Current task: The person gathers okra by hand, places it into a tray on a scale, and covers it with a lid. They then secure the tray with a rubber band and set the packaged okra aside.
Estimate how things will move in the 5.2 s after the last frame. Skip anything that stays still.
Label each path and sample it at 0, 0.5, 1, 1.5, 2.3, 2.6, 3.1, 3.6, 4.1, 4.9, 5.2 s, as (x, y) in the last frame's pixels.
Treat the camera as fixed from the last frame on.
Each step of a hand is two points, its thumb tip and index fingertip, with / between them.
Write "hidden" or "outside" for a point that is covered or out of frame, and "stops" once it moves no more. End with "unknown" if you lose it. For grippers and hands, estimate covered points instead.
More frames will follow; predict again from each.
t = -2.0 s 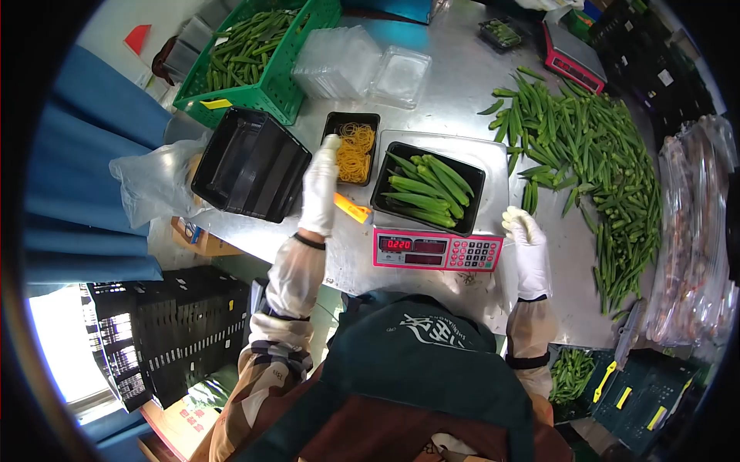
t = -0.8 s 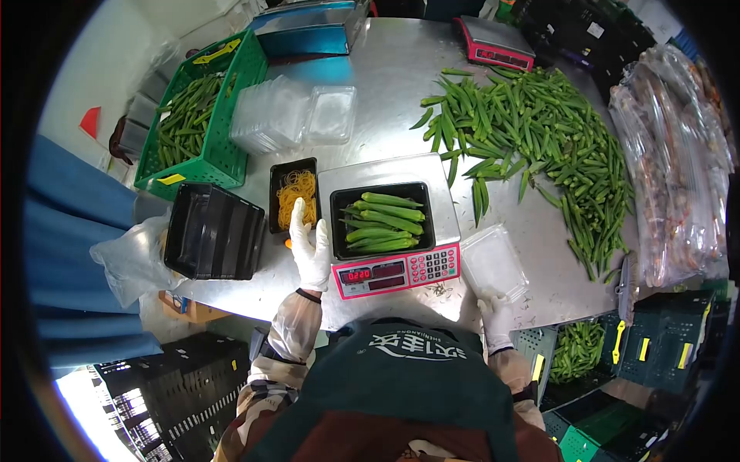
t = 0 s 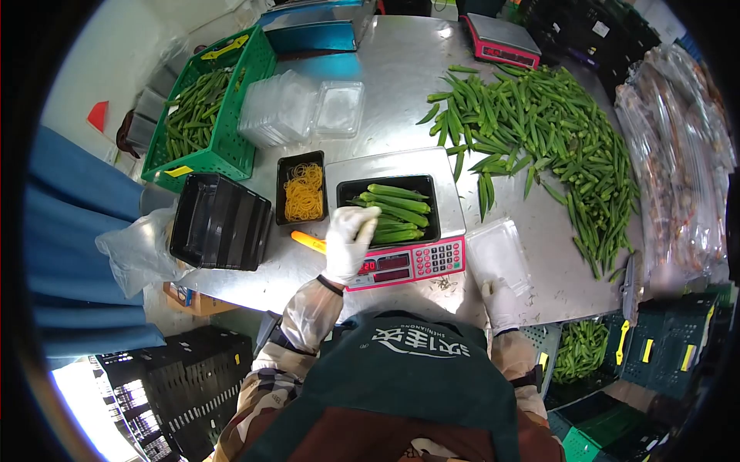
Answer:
left hand: (375, 223)/(377, 214) (394, 221)/(396, 217) (388, 222)/(396, 216) (383, 225)/(387, 216) (566, 195)/(559, 161) (350, 207)/(344, 191) (325, 238)/(322, 224) (321, 245)/(312, 229) (346, 243)/(331, 217) (352, 217)/(346, 201) (342, 219)/(336, 204)
right hand: (485, 283)/(491, 286) (487, 286)/(490, 285) (485, 288)/(487, 285) (494, 289)/(496, 285) (576, 254)/(582, 245) (576, 259)/(583, 249) (511, 206)/(514, 189) (392, 207)/(380, 181) (455, 222)/(453, 201) (477, 286)/(481, 281) (476, 281)/(477, 279)

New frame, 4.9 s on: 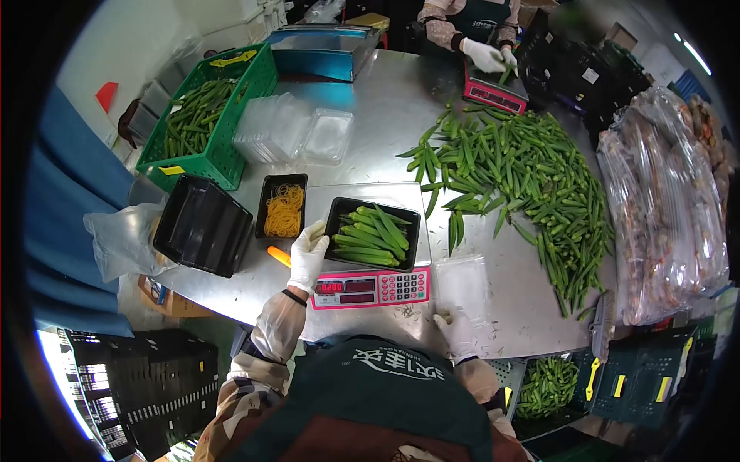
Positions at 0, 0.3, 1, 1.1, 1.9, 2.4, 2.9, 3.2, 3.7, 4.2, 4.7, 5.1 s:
black tray filled with okra: (372, 234) (372, 234) (372, 234) (372, 234) (372, 234) (372, 234) (372, 234) (372, 234) (372, 234) (300, 267) (280, 288) (277, 272)
clear plastic lid: (461, 290) (461, 290) (462, 289) (461, 292) (395, 281) (366, 232) (362, 232) (361, 231) (361, 231) (286, 260) (275, 282) (272, 267)
left hand: (325, 238)/(321, 223) (316, 239)/(312, 224) (310, 242)/(307, 229) (306, 242)/(303, 229) (356, 246)/(358, 225) (339, 197)/(337, 186) (330, 206)/(329, 198) (316, 257)/(316, 250) (322, 266)/(323, 265) (231, 256)/(263, 240) (265, 313)/(277, 315) (260, 291)/(266, 292)
right hand: (439, 317)/(444, 312) (439, 312)/(440, 310) (438, 303)/(440, 303) (445, 306)/(447, 305) (447, 272)/(446, 248) (409, 216)/(416, 201) (410, 214)/(410, 201) (417, 255)/(421, 247) (420, 252)/(416, 247) (331, 224)/(325, 223) (284, 215)/(284, 207) (291, 218)/(295, 219)

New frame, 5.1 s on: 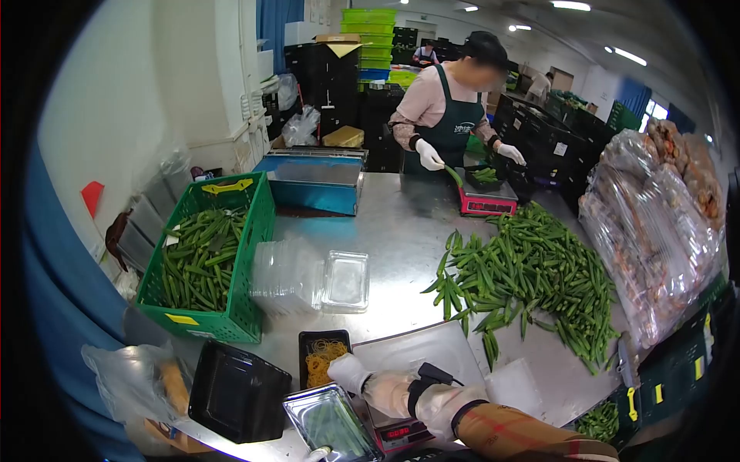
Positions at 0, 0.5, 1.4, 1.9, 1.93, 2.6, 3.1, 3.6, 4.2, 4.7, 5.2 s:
black tray filled with okra: (332, 426) (305, 416) (449, 433) (500, 436) (500, 437) (478, 431) (477, 400) (477, 403) (481, 400) (473, 389) (416, 292)
clear plastic lid: (332, 425) (305, 416) (456, 437) (508, 437) (507, 439) (484, 432) (484, 401) (483, 403) (484, 400) (475, 389) (418, 291)
yellow rubber band: hidden hidden hidden (537, 399) (540, 400) (525, 436) (491, 411) (492, 415) (495, 408) (487, 395) (426, 299)
left hand: (322, 448)/(328, 448) (297, 436)/(300, 438) (427, 449)/(431, 430) (490, 440)/(479, 411) (490, 440)/(478, 412) (458, 433)/(454, 423) (459, 418)/(454, 412) (461, 412)/(456, 404) (470, 415)/(465, 410) (462, 402)/(458, 400) (407, 297)/(412, 299)
right hand: (337, 374)/(340, 374) (324, 365)/(325, 362) (501, 371)/(502, 382) (545, 398)/(528, 391) (548, 401)/(532, 394) (552, 454)/(539, 446) (507, 430)/(503, 391) (500, 426)/(500, 395) (511, 411)/(499, 397) (509, 397)/(491, 386) (504, 379)/(491, 374)

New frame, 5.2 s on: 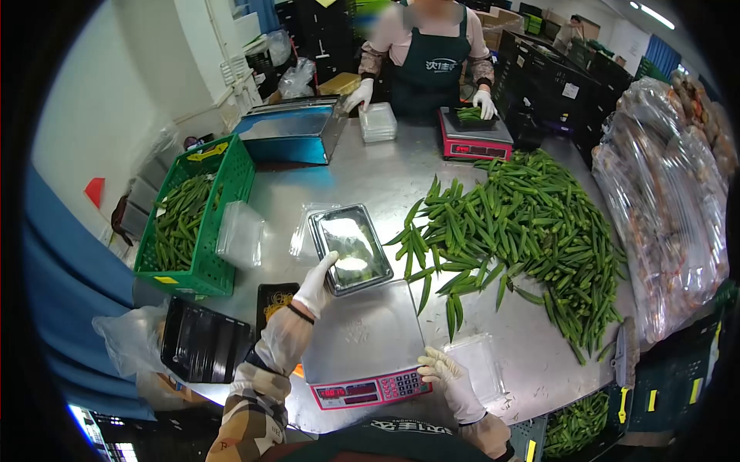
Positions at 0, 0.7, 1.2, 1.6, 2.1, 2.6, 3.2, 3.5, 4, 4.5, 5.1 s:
black tray filled with okra: (350, 248) (356, 226) (346, 222) stops
clear plastic lid: (350, 247) (356, 225) (346, 220) stops
yellow rubber band: (354, 258) (358, 225) (346, 220) (346, 220) (346, 220) (346, 220) (346, 220) (346, 220) (346, 220) hidden hidden
empty black plastic tray: (201, 341) (201, 341) (201, 341) (201, 341) (201, 341) (201, 341) (202, 337) (204, 334) (253, 311) (345, 345) (349, 347)
clear plastic lid: (475, 370) (475, 370) (475, 370) (475, 370) (475, 370) (475, 370) (475, 370) (475, 370) (475, 370) (488, 397) (513, 385)
left hand: (334, 254)/(346, 256) (344, 221)/(349, 229) (327, 235)/(313, 224) (232, 320)/(213, 303) (196, 362)/(185, 352) (190, 352)/(190, 350) (193, 347)/(192, 344) (189, 343)/(190, 341) (261, 363)/(257, 361) (360, 375)/(359, 354) (493, 376)/(498, 358)
right hand: (437, 362)/(429, 352) (445, 352)/(439, 343) (445, 354)/(441, 346) (452, 391)/(469, 373) (460, 397)/(467, 386) (476, 391)/(478, 394) (483, 395)/(486, 395) (481, 392)/(485, 392) (480, 394)/(484, 393) (504, 401)/(507, 394) (519, 290)/(521, 273)

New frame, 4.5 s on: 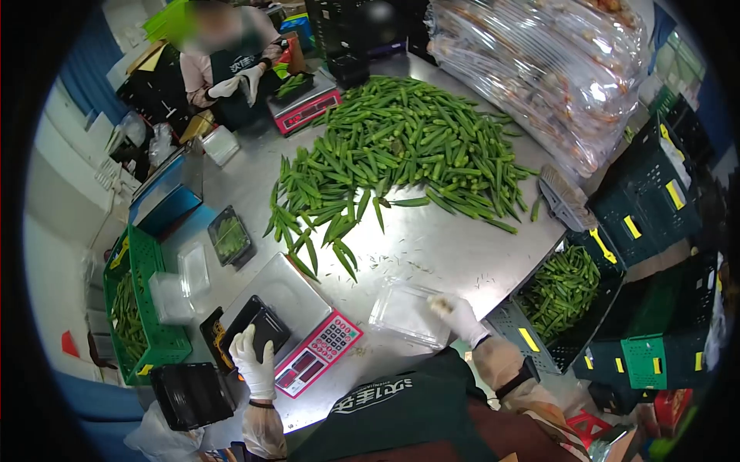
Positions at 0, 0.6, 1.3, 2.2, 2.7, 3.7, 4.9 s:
clear plastic lid: (412, 313) (416, 289) (410, 285) (414, 293) (414, 300) (420, 311) (415, 320)
blemished okra pod: (398, 147) (398, 147) (393, 145) (549, 220) hidden hidden hidden
left hand: (271, 346)/(253, 328) (391, 291)/(384, 272) (372, 283)/(365, 269) (368, 278)/(362, 263) (377, 298)/(372, 277) (377, 315)/(373, 296) (378, 339)/(367, 321)
right hand: (432, 308)/(433, 300) (391, 203)/(384, 187) (397, 146)/(399, 140) (549, 226)/(563, 213) (490, 174)/(504, 155) (413, 221)/(411, 194) (417, 211)/(413, 204)

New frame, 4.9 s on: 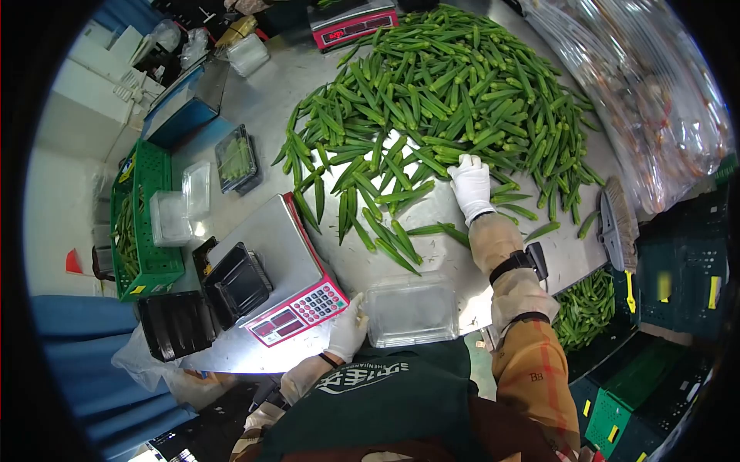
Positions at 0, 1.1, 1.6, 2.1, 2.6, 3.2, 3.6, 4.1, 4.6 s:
handful of okra pods: hidden hidden hidden hidden (492, 226) (508, 221) (463, 250) (513, 243) (501, 252)
small bunch of okra pods: hidden hidden hidden (417, 232) (417, 232) (417, 232) (419, 228) (425, 212) (375, 210)
left hand: (365, 319)/(360, 295) (366, 309)/(363, 289) (367, 309)/(363, 289) (367, 309)/(364, 290) (371, 310)/(365, 289) (369, 306)/(365, 289) (411, 234)/(411, 219) (422, 220)/(424, 208) (387, 216)/(387, 202)
right hand: (456, 180)/(453, 169) (385, 191)/(401, 175) (437, 170)/(439, 168) (585, 298)/(589, 289) (506, 220)/(504, 199) (503, 234)/(505, 222) (463, 265)/(469, 250) (508, 248)/(515, 235) (493, 262)/(502, 249)

